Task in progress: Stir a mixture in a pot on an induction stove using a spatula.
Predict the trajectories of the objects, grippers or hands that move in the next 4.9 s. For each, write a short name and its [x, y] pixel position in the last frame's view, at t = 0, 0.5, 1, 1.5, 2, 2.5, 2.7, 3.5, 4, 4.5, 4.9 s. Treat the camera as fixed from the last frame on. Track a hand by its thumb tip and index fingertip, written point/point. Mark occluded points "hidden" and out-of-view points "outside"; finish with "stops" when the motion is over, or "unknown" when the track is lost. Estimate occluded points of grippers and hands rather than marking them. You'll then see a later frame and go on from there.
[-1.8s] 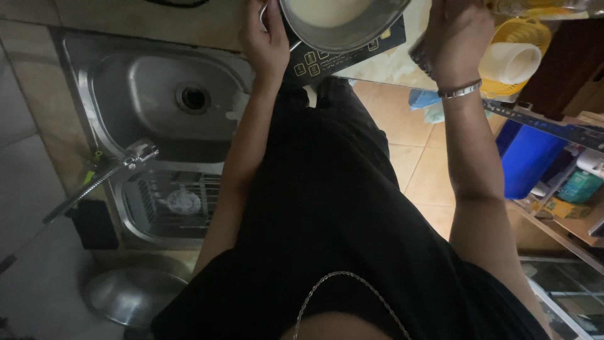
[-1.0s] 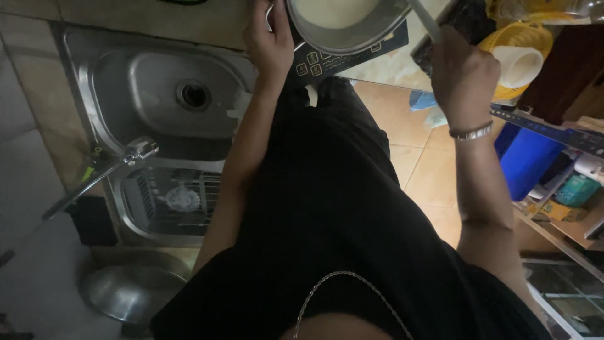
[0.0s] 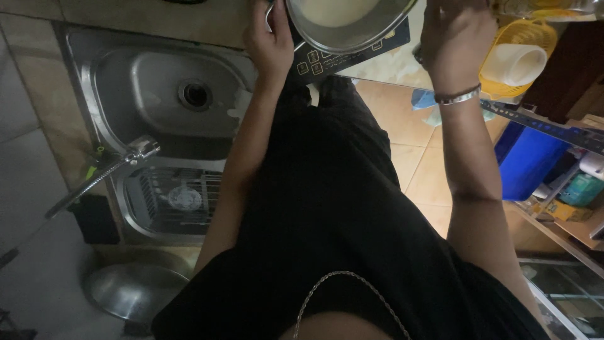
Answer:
pale gray spatula: hidden hidden hidden hidden hidden [388, 8] [389, 9] [383, 17] [411, 7] [415, 15] [380, 26]
left hand: [278, 7]/outside [273, 8]/outside [266, 4]/outside [265, 3]/outside [266, 3]/outside [268, 5]/outside [266, 5]/outside [270, 4]/outside [269, 8]/outside [270, 8]/[273, 1] [273, 8]/[274, 2]
right hand: [439, 2]/outside [446, 19]/[443, 15] [441, 27]/[435, 19] [443, 3]/[443, 5] [406, 20]/[398, 6] [405, 25]/[396, 6] [410, 29]/[398, 9] [411, 44]/[400, 32] [430, 23]/[413, 1] [436, 43]/[424, 24] [420, 64]/[412, 53]

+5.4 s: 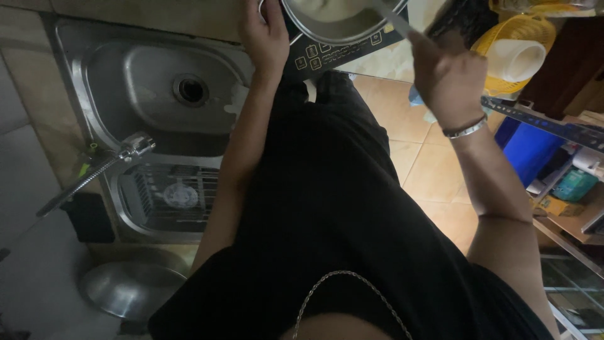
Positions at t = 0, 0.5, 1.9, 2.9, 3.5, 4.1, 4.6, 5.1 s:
steel two-handled pot: [342, 17] [342, 15] [344, 12] [351, 13] [346, 5] outside stops
pale gray spatula: [387, 13] [376, 23] [370, 26] outside outside outside outside outside
left hand: outside [270, 1]/outside [275, 1]/outside [280, 2]/outside outside unknown
right hand: [424, 47]/[414, 37] [403, 55]/[400, 42] [401, 58]/[399, 53] [455, 24]/[449, 4] [451, 12]/[449, 1] outside outside outside

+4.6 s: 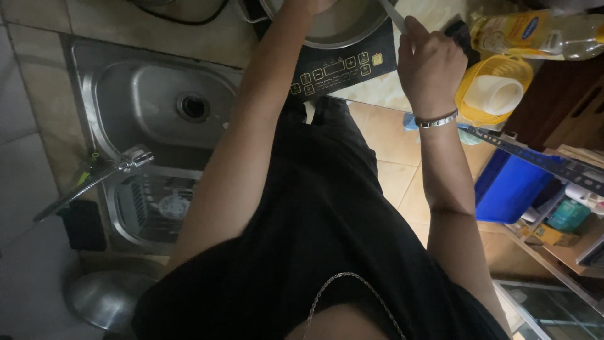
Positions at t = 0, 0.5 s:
pale gray spatula: [392, 14] [405, 17]

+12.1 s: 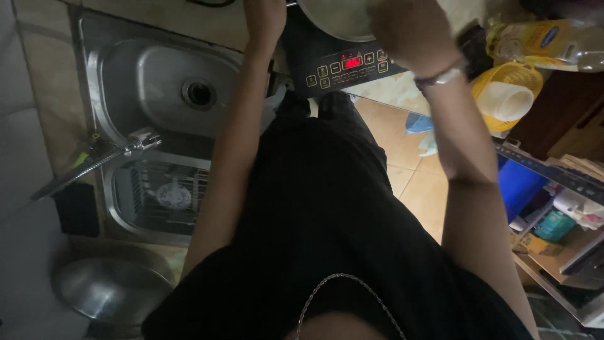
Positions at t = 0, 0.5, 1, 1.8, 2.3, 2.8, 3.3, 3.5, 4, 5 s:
steel two-handled pot: [343, 14] [353, 16] [356, 15] outside outside outside outside outside outside outside
pale gray spatula: hidden [401, 11] [383, 18] [355, 29] [386, 5] outside outside outside outside outside
left hand: outside outside outside/[278, 4] outside outside outside outside stops
right hand: [380, 18]/[385, 22] [423, 18]/[424, 17] [425, 11]/[429, 13] [383, 58]/[384, 51] [410, 37]/[411, 38] outside outside outside [383, 10]/[377, 2] outside

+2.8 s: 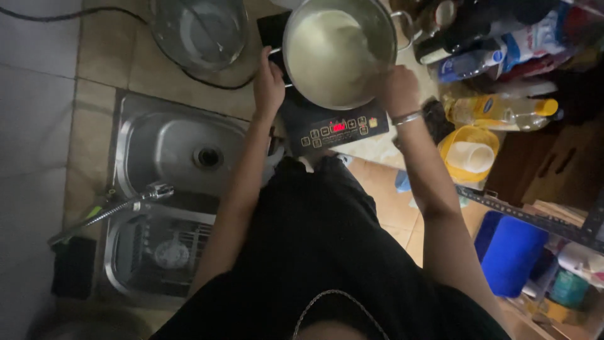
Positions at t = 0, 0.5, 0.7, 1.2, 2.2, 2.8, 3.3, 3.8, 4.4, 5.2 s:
pale gray spatula: [363, 55] [342, 58] [365, 51] [339, 81] [366, 64] [362, 58] [374, 47] [372, 46] [368, 40] hidden
right hand: [377, 81]/[383, 84] [361, 82]/[366, 84] [378, 73]/[379, 71] [358, 93]/[353, 88] [390, 76]/[389, 80] [378, 71]/[379, 69] [391, 59]/[393, 62] [382, 53]/[391, 55] [386, 48]/[381, 38] [378, 50]/[374, 49]

